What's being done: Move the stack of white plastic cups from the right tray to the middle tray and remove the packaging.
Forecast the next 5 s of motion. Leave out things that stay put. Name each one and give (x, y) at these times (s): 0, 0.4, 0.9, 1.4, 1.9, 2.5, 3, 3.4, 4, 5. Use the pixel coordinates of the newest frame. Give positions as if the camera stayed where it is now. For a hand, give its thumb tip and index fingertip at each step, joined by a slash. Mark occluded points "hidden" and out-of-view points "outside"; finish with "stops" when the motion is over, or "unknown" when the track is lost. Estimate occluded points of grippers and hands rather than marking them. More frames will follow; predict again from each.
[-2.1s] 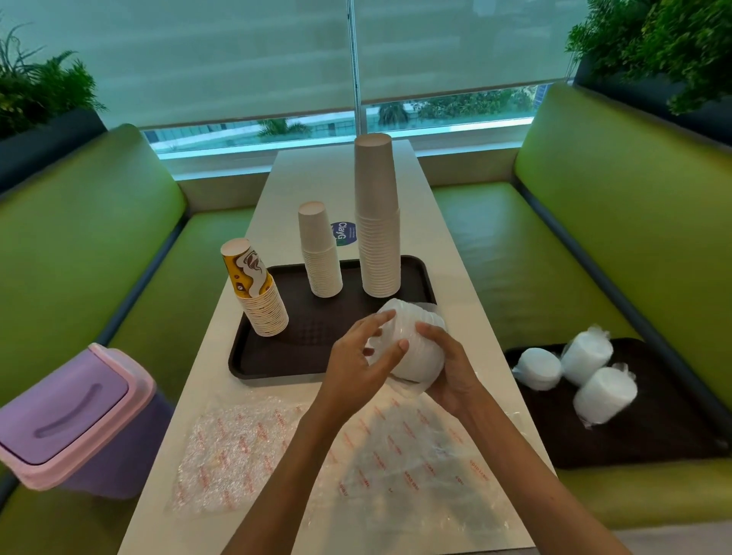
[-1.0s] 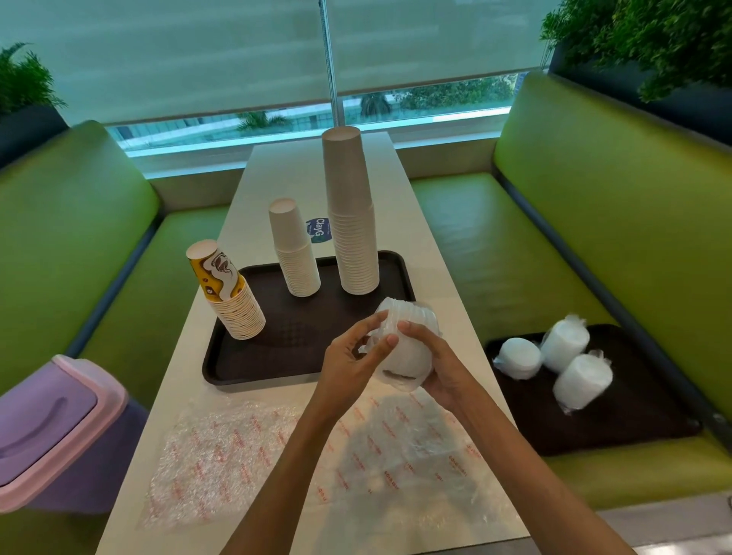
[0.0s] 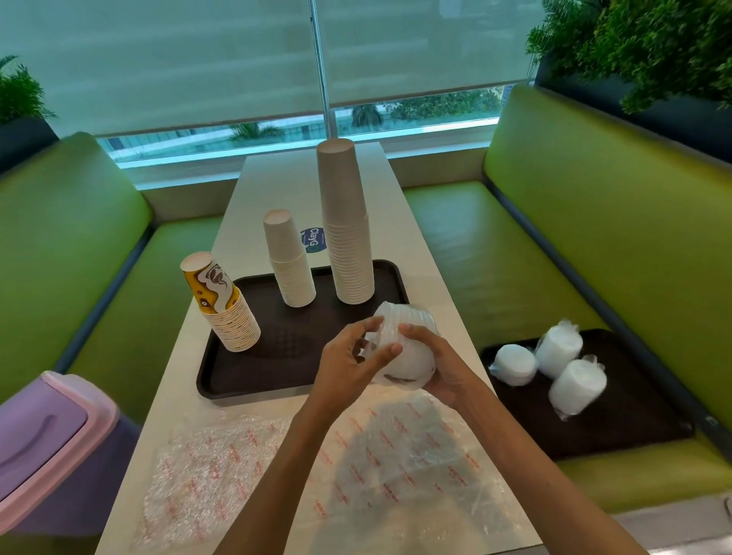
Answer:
clear plastic bag: (404, 343) (402, 343) (404, 343) (407, 344) (427, 336) (447, 316) (446, 316) (449, 318) (457, 321) (436, 329)
small stack of white plastic lids: hidden hidden hidden (367, 320) (373, 293) (371, 331) (369, 330) (370, 331) (379, 324) (379, 324)
left hand: (397, 345)/(384, 314) (392, 346)/(383, 316) (385, 338)/(381, 314) (374, 323)/(353, 300) (362, 302)/(359, 299) (358, 330)/(349, 328) (386, 353)/(362, 306) (386, 353)/(362, 311) (402, 327)/(369, 290) (435, 330)/(425, 301)
right hand: (396, 333)/(389, 321) (398, 331)/(388, 321) (398, 331)/(393, 317) (402, 332)/(400, 318) (449, 324)/(430, 315) (470, 302)/(451, 300) (468, 303)/(448, 301) (469, 305)/(450, 303) (476, 306)/(457, 308) (432, 306)/(418, 309)

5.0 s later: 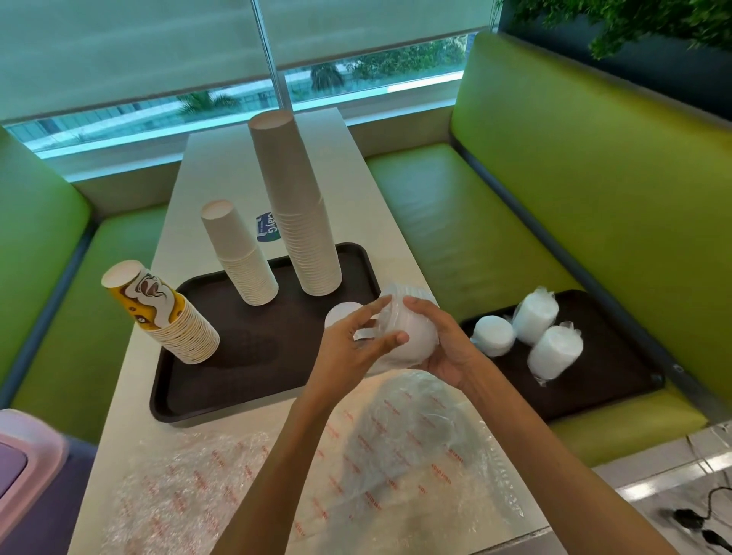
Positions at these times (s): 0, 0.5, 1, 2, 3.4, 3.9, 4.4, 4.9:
clear plastic bag: (406, 327) (411, 331) (415, 333) (417, 333) (441, 322) (448, 323) stops
left hand: (404, 333)/(392, 296) (400, 335)/(396, 303) (397, 333)/(398, 307) (402, 329)/(396, 306) (337, 304)/(330, 303) (370, 303)/(338, 280) (372, 339)/(354, 291) (375, 341)/(358, 294)
right hand: (399, 302)/(387, 302) (410, 298)/(388, 304) (416, 300)/(396, 305) (414, 306)/(404, 309) (446, 301)/(442, 304) (463, 302)/(452, 301) (466, 307)/(456, 306) (464, 306)/(458, 306)

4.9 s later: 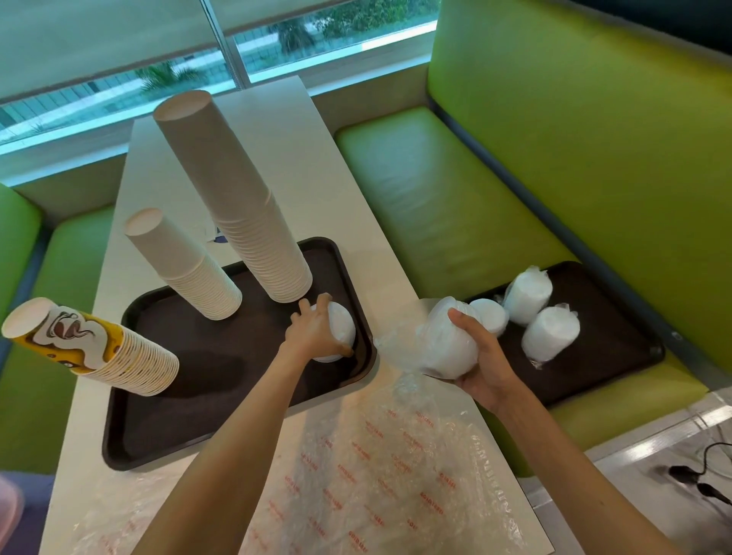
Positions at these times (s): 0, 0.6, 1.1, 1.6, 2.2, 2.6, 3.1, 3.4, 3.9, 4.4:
clear plastic bag: (432, 339) (407, 332) (374, 350) (372, 361) (387, 359) (403, 352) (421, 350) (420, 349) (419, 349) (415, 356)
small stack of white plastic lids: (332, 328) (318, 337) (318, 337) (318, 337) (318, 337) (318, 337) hidden hidden hidden hidden
small stack of white plastic lids: hidden hidden hidden (344, 357) (349, 350) (306, 300) (321, 318) (328, 322) stops
left hand: (352, 352)/(330, 298) (336, 282)/(315, 250) (377, 355)/(363, 313) (354, 346)/(353, 325) (359, 341)/(334, 314) (291, 298)/(280, 289) (304, 310)/(301, 308) (304, 308)/(297, 295) (353, 341)/(328, 278) (352, 348)/(331, 296)
right hand: (444, 316)/(439, 313) (410, 311)/(405, 306) (370, 311)/(351, 314) (367, 329)/(355, 322) (364, 336)/(384, 322) (410, 313)/(407, 313) (434, 313)/(424, 314) (433, 311)/(422, 311) (433, 312)/(427, 311) (430, 318)/(419, 315)

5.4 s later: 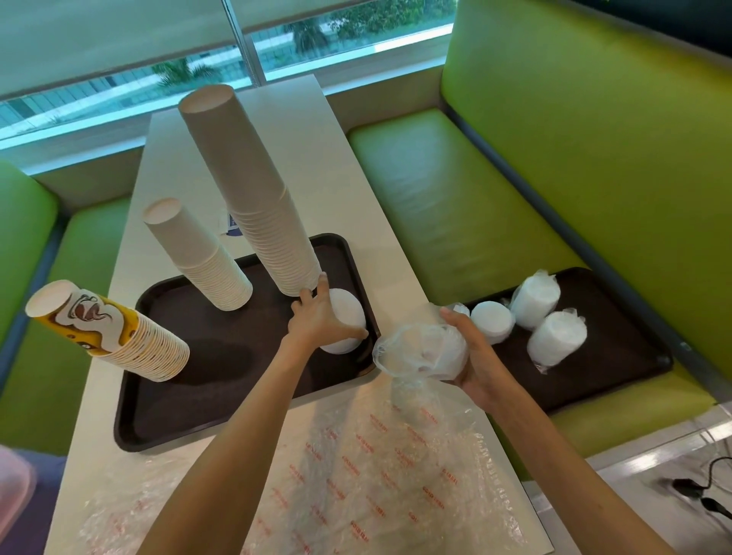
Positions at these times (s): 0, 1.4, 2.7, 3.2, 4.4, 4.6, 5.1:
clear plastic bag: (422, 350) (401, 349) (388, 383) (408, 377) (422, 369) stops
small stack of white plastic lids: hidden hidden (368, 373) (323, 308) (338, 313) stops
left hand: (366, 331)/(323, 271) (384, 324)/(383, 309) (348, 365)/(344, 342) (298, 303)/(299, 295) (357, 338)/(345, 269) (351, 339)/(345, 273) (352, 337)/(340, 282)
right hand: (438, 314)/(432, 311) (411, 306)/(389, 314) (379, 351)/(375, 346) (412, 331)/(410, 332) (429, 323)/(422, 327) (439, 325)/(426, 325) (432, 324)/(425, 324)

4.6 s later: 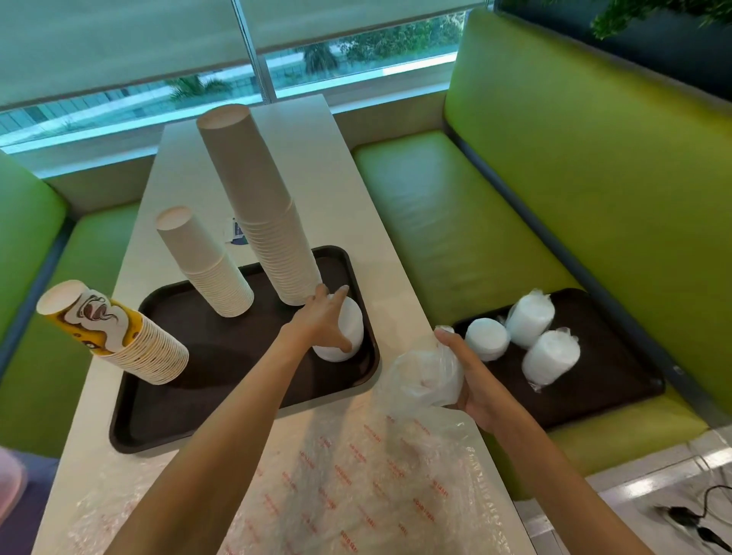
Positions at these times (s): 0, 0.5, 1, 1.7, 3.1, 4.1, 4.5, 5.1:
left hand: (350, 349)/(346, 284) (351, 347)/(341, 293) (354, 347)/(343, 290) (361, 339)/(336, 274) (308, 300)/(304, 296) (363, 334)/(336, 273) (355, 339)/(339, 283) (355, 340)/(337, 285)
right hand: (435, 338)/(423, 337) (428, 336)/(421, 337) (424, 333)/(421, 337) (424, 337)/(422, 338) (444, 327)/(426, 340) (451, 324)/(429, 339) (450, 327)/(432, 338) (448, 330)/(431, 343)

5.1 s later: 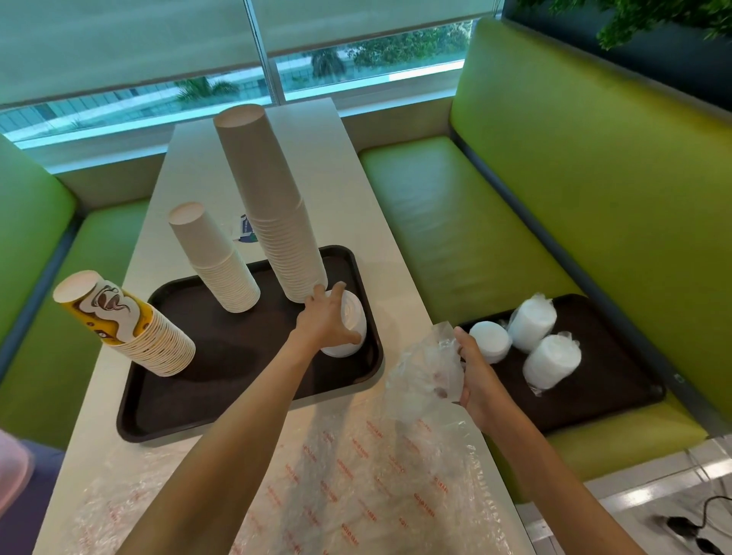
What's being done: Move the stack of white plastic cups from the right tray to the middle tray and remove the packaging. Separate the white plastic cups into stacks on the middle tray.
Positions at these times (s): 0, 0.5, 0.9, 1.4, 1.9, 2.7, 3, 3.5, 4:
clear plastic bag: (428, 371) (428, 369) (417, 362) (341, 361) (283, 387) (213, 412) (201, 422) (204, 420) (223, 413)
left hand: (359, 337)/(343, 284) (361, 335)/(345, 286) (370, 293)/(338, 252) (371, 403)/(293, 318) (255, 357)/(269, 383) (117, 402)/(143, 427) (98, 419)/(130, 434) (87, 430)/(108, 445) (60, 393)/(65, 367)
right hand: (451, 329)/(435, 341) (453, 326)/(435, 338) (454, 315)/(426, 324) (374, 331)/(355, 331) (303, 387)/(288, 369) (292, 362)/(294, 368) (289, 358)/(290, 349) (259, 354)/(287, 337) (248, 363)/(254, 308)

